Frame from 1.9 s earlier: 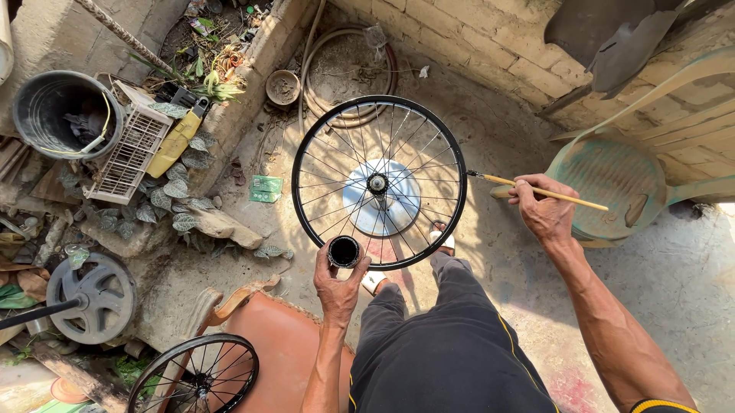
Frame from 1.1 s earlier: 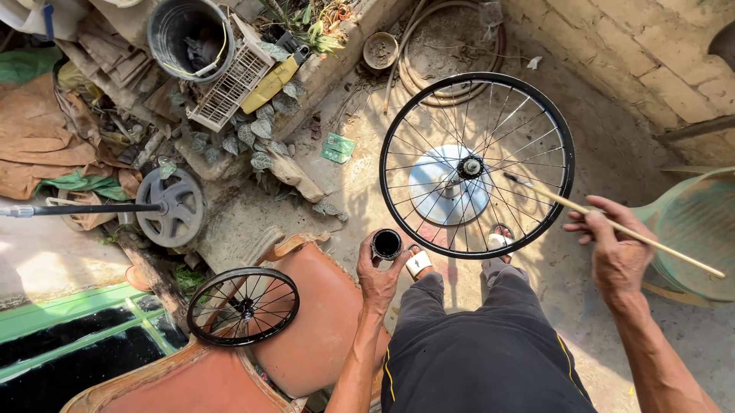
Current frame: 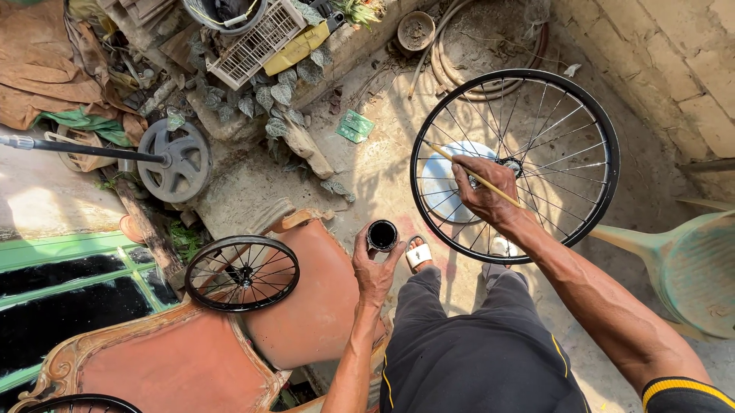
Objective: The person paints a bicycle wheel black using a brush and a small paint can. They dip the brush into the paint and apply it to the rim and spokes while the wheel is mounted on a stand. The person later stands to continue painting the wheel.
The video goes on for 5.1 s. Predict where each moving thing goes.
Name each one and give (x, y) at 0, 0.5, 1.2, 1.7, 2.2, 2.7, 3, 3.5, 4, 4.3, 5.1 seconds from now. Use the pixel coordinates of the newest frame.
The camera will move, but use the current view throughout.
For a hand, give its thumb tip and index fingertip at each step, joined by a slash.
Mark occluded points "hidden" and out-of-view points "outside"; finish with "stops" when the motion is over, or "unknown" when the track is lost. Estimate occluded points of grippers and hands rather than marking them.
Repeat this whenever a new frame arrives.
long wooden paintbrush: (473, 174) (473, 167) (501, 209) (573, 215) (585, 230) (586, 240) (663, 234) (683, 238) (723, 226) (734, 218) outside
small can of black paint: (381, 237) (384, 236) (381, 239) (383, 241) (390, 241) (396, 240) (399, 238) (409, 236) (427, 233) (430, 233) (444, 234)
right hand: (455, 167)/(453, 158) (454, 161)/(453, 149) (484, 203)/(478, 204) (559, 206)/(547, 196) (564, 223)/(553, 212) (558, 235)/(549, 227) (633, 221)/(618, 220) (652, 225)/(637, 222) (692, 213)/(676, 210) (708, 204)/(687, 201) outside/(719, 181)

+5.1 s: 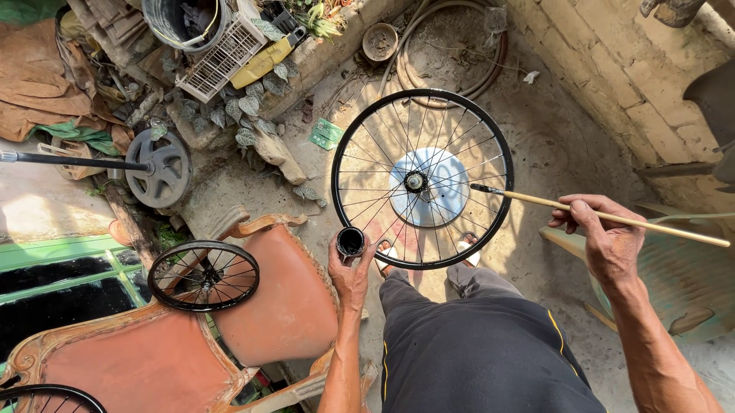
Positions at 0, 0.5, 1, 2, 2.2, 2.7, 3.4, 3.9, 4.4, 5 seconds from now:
long wooden paintbrush: (599, 215) (612, 225) (562, 283) (550, 334) (557, 328) (539, 181) (503, 120) (484, 119) (474, 117) (451, 118)
small can of black paint: (350, 243) (354, 244) (321, 266) (312, 287) (319, 285) (324, 291) (330, 295) (338, 299) (342, 299) (346, 299)
left hand: (373, 244)/(349, 230) (377, 247)/(351, 230) (343, 273)/(318, 252) (333, 293)/(311, 269) (340, 291)/(319, 268) (343, 295)/(317, 275) (345, 294)/(321, 279) (353, 298)/(328, 283) (358, 300)/(333, 284) (362, 301)/(336, 283)
right hand: (574, 203)/(564, 198) (588, 213)/(580, 201) (545, 268)/(539, 256) (535, 320)/(533, 306) (539, 312)/(538, 298) (509, 168)/(513, 163) (479, 123)/(487, 119) (456, 122)/(468, 117) (449, 117)/(457, 113) (424, 116)/(435, 112)

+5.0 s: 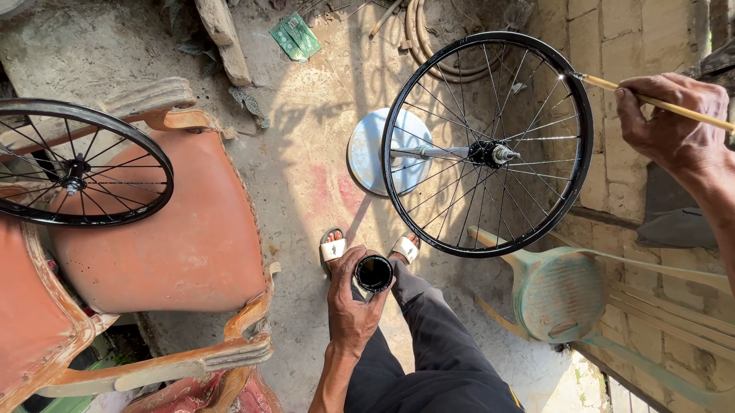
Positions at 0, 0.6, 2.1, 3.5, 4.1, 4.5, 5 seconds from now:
long wooden paintbrush: (652, 101) (676, 126) (699, 181) (711, 209) (699, 212) (652, 245) (616, 247)
small can of black paint: (372, 274) (377, 275) (417, 280) (444, 291) stops
left hand: (391, 281)/(363, 250) (397, 282)/(370, 253) (432, 289)/(409, 257) (458, 300)/(438, 267) stops
right hand: (615, 81)/(621, 83) (647, 108)/(648, 111) (669, 154)/(669, 155) (670, 192)/(669, 196) (666, 197)/(663, 198) (614, 249)/(607, 237) (585, 254)/(577, 244)

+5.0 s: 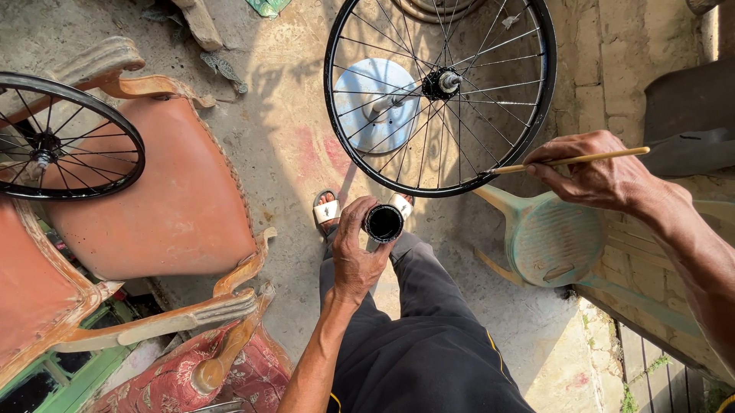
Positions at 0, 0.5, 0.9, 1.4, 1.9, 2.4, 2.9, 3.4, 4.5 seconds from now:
long wooden paintbrush: (565, 162) (574, 169) (557, 188) (550, 170) (503, 160) (493, 139) (504, 152) (637, 249) (641, 258)
small can of black paint: (384, 224) (361, 232) (327, 232) (314, 213) (320, 206) (310, 216) (306, 219) (333, 202) (445, 175)
left hand: (399, 234)/(375, 201) (379, 242)/(351, 209) (353, 241)/(320, 210) (344, 224)/(304, 188) (353, 220)/(314, 179) (342, 232)/(302, 190) (337, 234)/(300, 195) (363, 219)/(332, 179) (470, 203)/(448, 152)
right hand: (532, 173)/(527, 165) (535, 168)/(534, 159) (527, 177)/(519, 165) (563, 177)/(546, 145) (523, 176)/(515, 157) (527, 168)/(516, 151) (540, 180)/(533, 164) (633, 230)/(619, 215) (648, 250)/(613, 231)

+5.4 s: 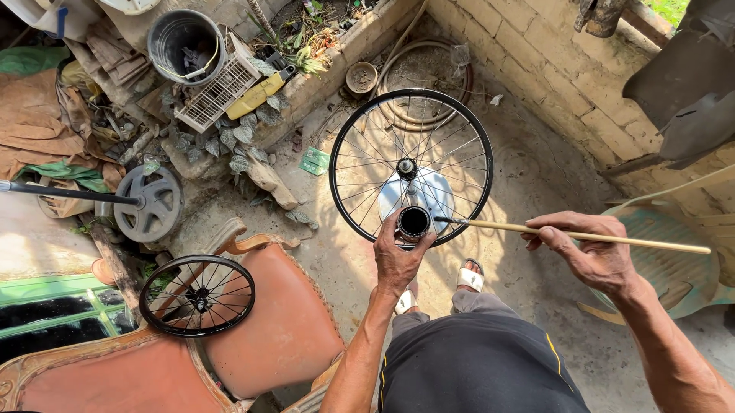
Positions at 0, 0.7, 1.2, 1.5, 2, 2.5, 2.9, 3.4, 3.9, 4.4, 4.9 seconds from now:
long wooden paintbrush: (572, 235) (604, 230) (619, 212) (619, 210) (487, 127) (427, 105) (428, 107) (428, 106) (439, 103) (532, 152) (574, 158)
small can of black paint: (413, 224) (405, 224) (425, 215) (423, 224) (369, 222) (335, 198) (335, 193) (340, 194) (342, 190) (350, 190) (372, 191)
left hand: (436, 236)/(408, 210) (428, 234)/(403, 212) (450, 226)/(424, 204) (447, 234)/(420, 211) (389, 227)/(366, 208) (352, 204)/(332, 185) (351, 199)/(332, 180) (357, 200)/(337, 182) (360, 196)/(340, 177) (371, 195)/(351, 180) (395, 197)/(370, 181)
right hand: (540, 229)/(529, 219) (586, 218)/(568, 207) (609, 199)/(587, 184) (591, 199)/(582, 186) (461, 109)/(462, 105) (406, 89)/(408, 87) (409, 92)/(410, 89) (410, 91)/(411, 89) (420, 87)/(421, 84) (515, 139)/(518, 132) (553, 145)/(554, 137)

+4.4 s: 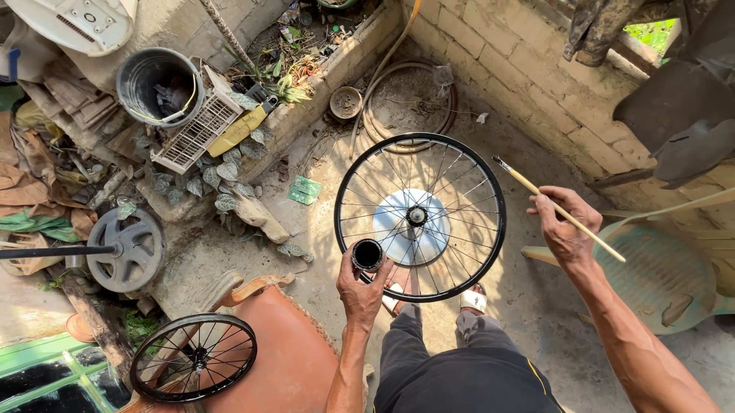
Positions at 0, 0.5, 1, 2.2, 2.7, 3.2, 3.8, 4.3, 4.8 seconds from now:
long wooden paintbrush: (559, 209) (602, 213) (598, 224) (593, 285) (588, 262) (588, 264) (586, 264) (609, 267) (606, 256)
small can of black paint: (367, 256) (393, 257) (410, 268) (429, 296) (437, 292) (440, 290) (443, 287) (446, 291) (414, 314)
left hand: (391, 261)/(367, 243) (418, 262)/(389, 245) (438, 272)/(410, 258) (458, 299)/(426, 285) (467, 297)/(433, 279) (469, 296)/(437, 277) (472, 294)/(436, 273) (475, 295)/(441, 276) (442, 315)/(409, 299)
right hand: (539, 195)/(541, 187) (579, 200)/(579, 191) (577, 216)/(574, 208) (575, 278)/(571, 271) (573, 255)/(572, 245) (570, 255)/(568, 247) (570, 257)/(568, 248) (592, 257)/(588, 250) (584, 243)/(577, 237)

